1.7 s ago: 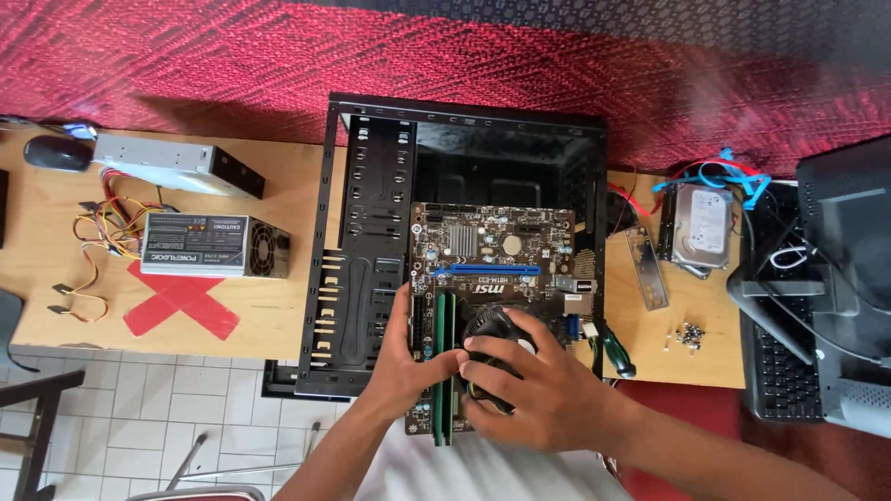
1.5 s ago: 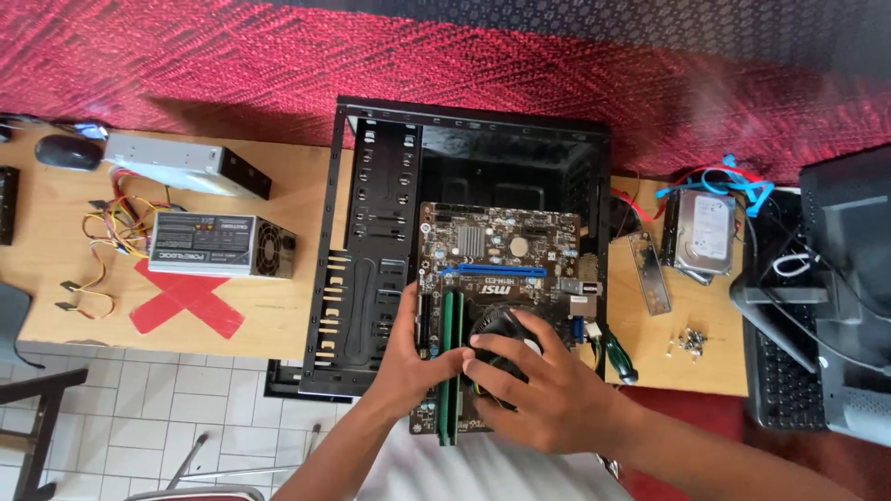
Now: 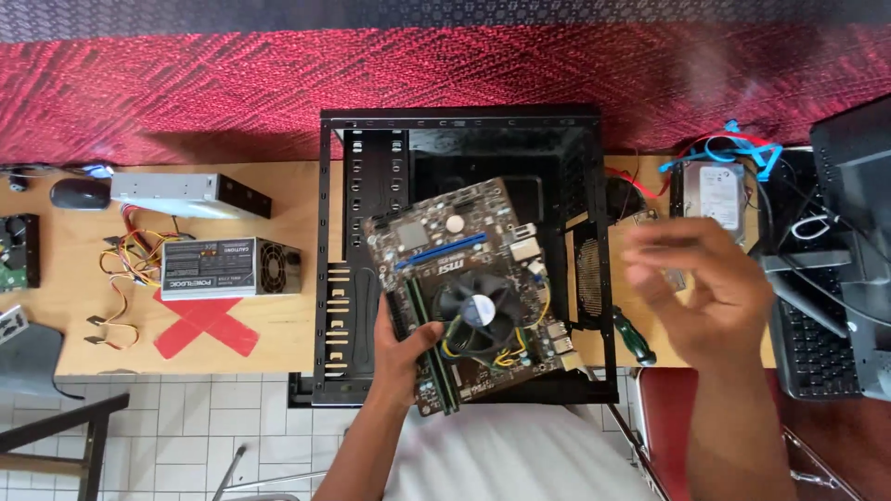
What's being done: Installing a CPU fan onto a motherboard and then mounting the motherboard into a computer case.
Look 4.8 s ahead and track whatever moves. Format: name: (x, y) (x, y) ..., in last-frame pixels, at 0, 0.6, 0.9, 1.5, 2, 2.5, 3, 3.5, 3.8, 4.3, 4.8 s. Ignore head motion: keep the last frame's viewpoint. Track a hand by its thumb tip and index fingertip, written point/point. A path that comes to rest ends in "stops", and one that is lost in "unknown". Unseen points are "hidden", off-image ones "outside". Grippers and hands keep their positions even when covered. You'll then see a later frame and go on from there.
MSI motherboard with CPU fan: (471, 295) (465, 297) (465, 299) (458, 292) (459, 292) (460, 292) (466, 299) (468, 295) (460, 281) (451, 272) (500, 304)
left hand: (440, 324)/(415, 283) (433, 339)/(400, 290) (430, 347)/(391, 301) (430, 347)/(391, 300) (429, 343)/(386, 290) (435, 339)/(384, 290) (439, 340)/(384, 310) (449, 338)/(389, 306) (469, 336)/(420, 289) (488, 326)/(404, 291) (344, 413)/(422, 307)
right hand: (631, 265)/(634, 258) (532, 348)/(537, 336) (531, 346)/(535, 331) (535, 356)/(547, 342) (536, 358)/(540, 338) (538, 350)/(535, 329) (534, 346)/(532, 335) (572, 326)/(572, 330) (533, 281)/(540, 259) (507, 292)/(555, 241) (579, 323)/(602, 228)

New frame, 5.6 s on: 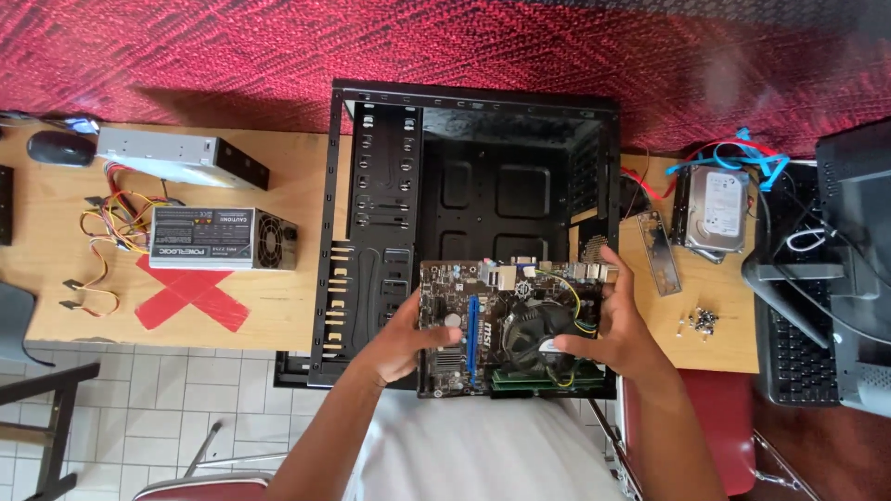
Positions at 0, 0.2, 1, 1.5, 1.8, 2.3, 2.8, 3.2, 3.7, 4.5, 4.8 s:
left hand: (466, 337)/(440, 279) (477, 329)/(431, 288) (468, 334)/(450, 296) (485, 329)/(442, 289) (475, 334)/(442, 293) (468, 335)/(442, 294) (474, 330)/(433, 293) (459, 322)/(415, 293) (466, 313)/(413, 284) (464, 299)/(419, 281) (458, 303)/(418, 285)
right hand: (560, 347)/(603, 247) (560, 336)/(613, 240) (504, 304)/(512, 299) (507, 301)/(516, 301) (507, 301)/(518, 301) (504, 315)/(510, 293) (503, 308)/(509, 301) (601, 273)/(607, 259) (622, 288)/(615, 273) (545, 256)/(536, 231) (569, 249)/(559, 227)

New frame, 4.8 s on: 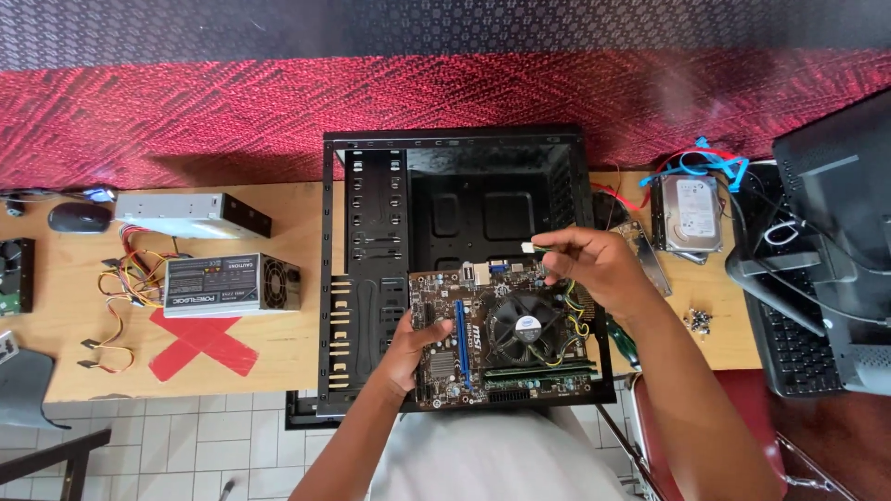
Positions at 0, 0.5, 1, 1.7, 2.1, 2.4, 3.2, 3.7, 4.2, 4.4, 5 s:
left hand: (452, 321)/(415, 311) (468, 311)/(431, 295) (466, 311)/(436, 291) (466, 313)/(428, 297) (478, 318)/(436, 299) (464, 327)/(440, 303) (479, 321)/(446, 299) (447, 330)/(411, 318) (458, 327)/(421, 308) (440, 313)/(423, 286) (467, 311)/(448, 277)
right hand: (547, 258)/(536, 240) (488, 288)/(488, 291) (471, 296)/(486, 297) (466, 304)/(486, 305) (467, 308)/(489, 315) (477, 311)/(485, 312) (466, 312)/(480, 309) (524, 276)/(534, 253) (570, 310)/(582, 301) (576, 323)/(584, 303) (581, 325)/(581, 303)

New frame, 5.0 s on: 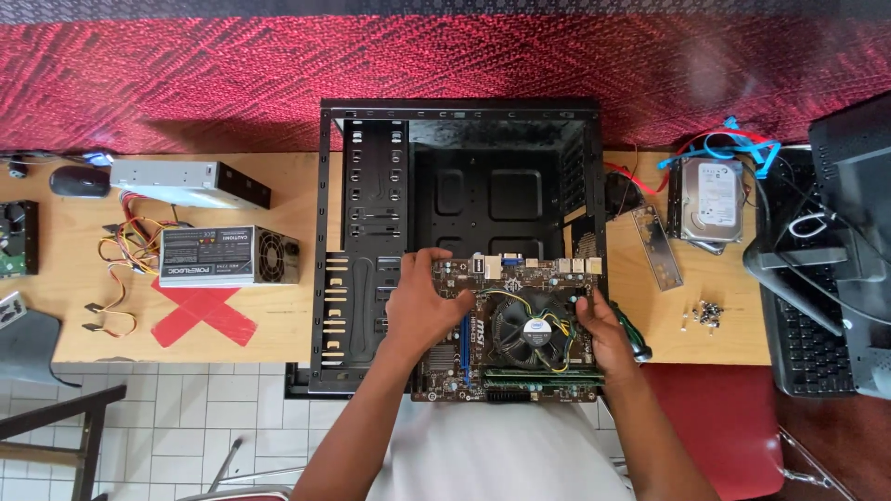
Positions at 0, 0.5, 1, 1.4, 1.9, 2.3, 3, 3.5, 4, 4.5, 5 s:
MSI motherboard with CPU fan: (507, 330) (507, 327) (506, 322) (506, 319) (496, 314) (491, 313) (497, 310) (495, 311) (495, 306) (504, 311) (503, 312)
left hand: (466, 296)/(448, 259) (470, 295)/(448, 260) (470, 287)/(451, 255) (451, 277)/(420, 233) (450, 323)/(418, 281) (462, 317)/(422, 280) (465, 333)/(403, 280) (440, 330)/(410, 278) (473, 255)/(414, 255) (453, 310)/(422, 245) (450, 311)/(415, 242)
right hand: (587, 312)/(588, 289) (580, 305)/(585, 279) (578, 299)/(577, 275) (581, 297)/(577, 274) (561, 324)/(562, 271) (558, 365)/(571, 281) (559, 361)/(574, 268) (550, 372)/(578, 271) (538, 371)/(577, 270) (553, 370)/(589, 276) (557, 356)/(581, 271)

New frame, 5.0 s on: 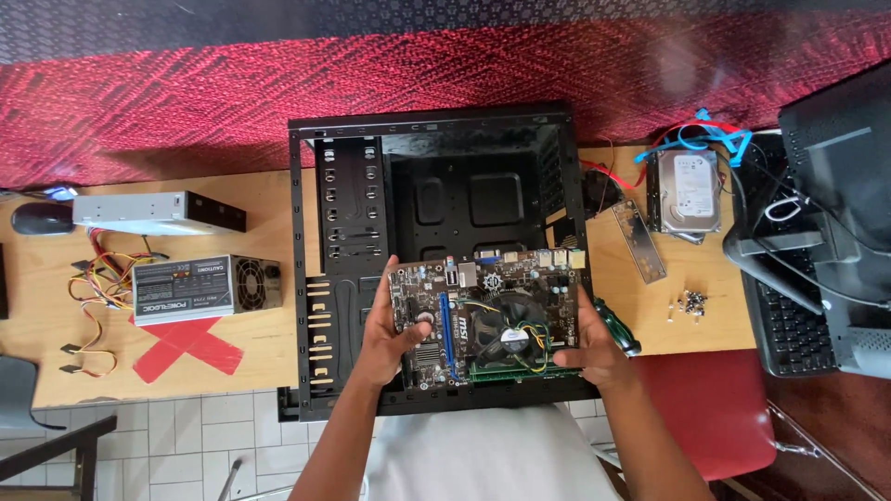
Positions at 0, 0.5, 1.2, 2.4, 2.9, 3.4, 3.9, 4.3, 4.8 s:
MSI motherboard with CPU fan: (489, 320) (487, 310) (488, 260) (435, 238) (445, 266) (431, 270) (422, 264) (384, 221) (375, 207)
green-handled screwdriver: (613, 324) (613, 324) (613, 324) (613, 324) (598, 303) (612, 302) stops
left hand: (434, 325)/(394, 257) (440, 315)/(401, 256) (367, 284)/(415, 239) (362, 248)/(378, 227) (409, 272)/(375, 234) (390, 273)/(380, 241) (377, 252)/(343, 237) (348, 202)/(326, 190) (402, 250)/(362, 193)
right hand: (546, 359)/(564, 271) (565, 315)/(565, 270) (546, 277)/(557, 250) (639, 261)/(652, 223) (597, 322)/(607, 302) (625, 272)/(631, 260) (497, 307)/(479, 253) (437, 266)/(436, 217) (422, 244)/(422, 202)

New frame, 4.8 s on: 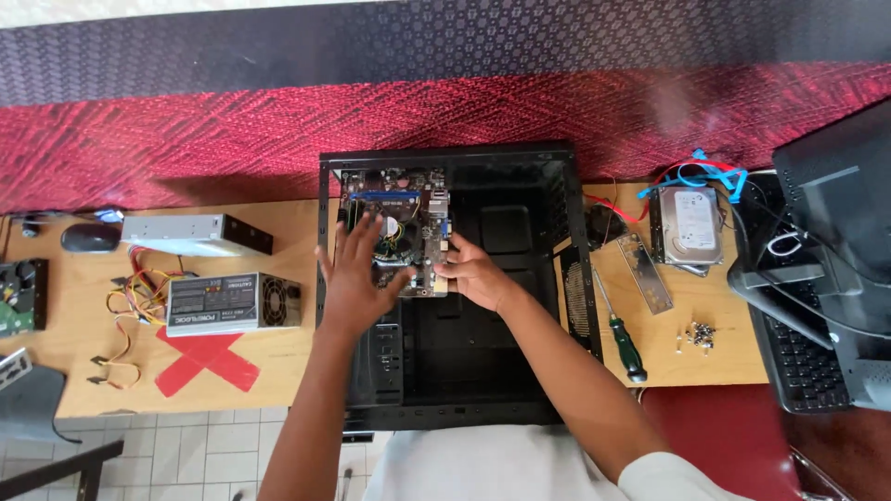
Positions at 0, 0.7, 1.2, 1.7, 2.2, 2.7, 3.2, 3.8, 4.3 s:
metal I/O shield plate: (645, 273) (643, 275) (679, 283) (487, 342) (440, 357) (495, 372) (527, 325) (563, 297) (562, 290)
left hand: (416, 271)/(381, 218) (364, 282)/(326, 240) (324, 279)/(300, 259) (444, 315)/(442, 295) (426, 349)/(407, 300) (517, 393)/(472, 305) (526, 325)/(512, 284) (560, 298)/(544, 279) (561, 296)/(550, 274)
right hand: (434, 269)/(435, 231) (635, 305)/(655, 288) (684, 311)/(686, 302) (540, 369)/(532, 345) (509, 378)/(498, 358) (506, 398)/(497, 405) (626, 326)/(629, 312) (601, 311)/(598, 296) (586, 289)/(582, 282)

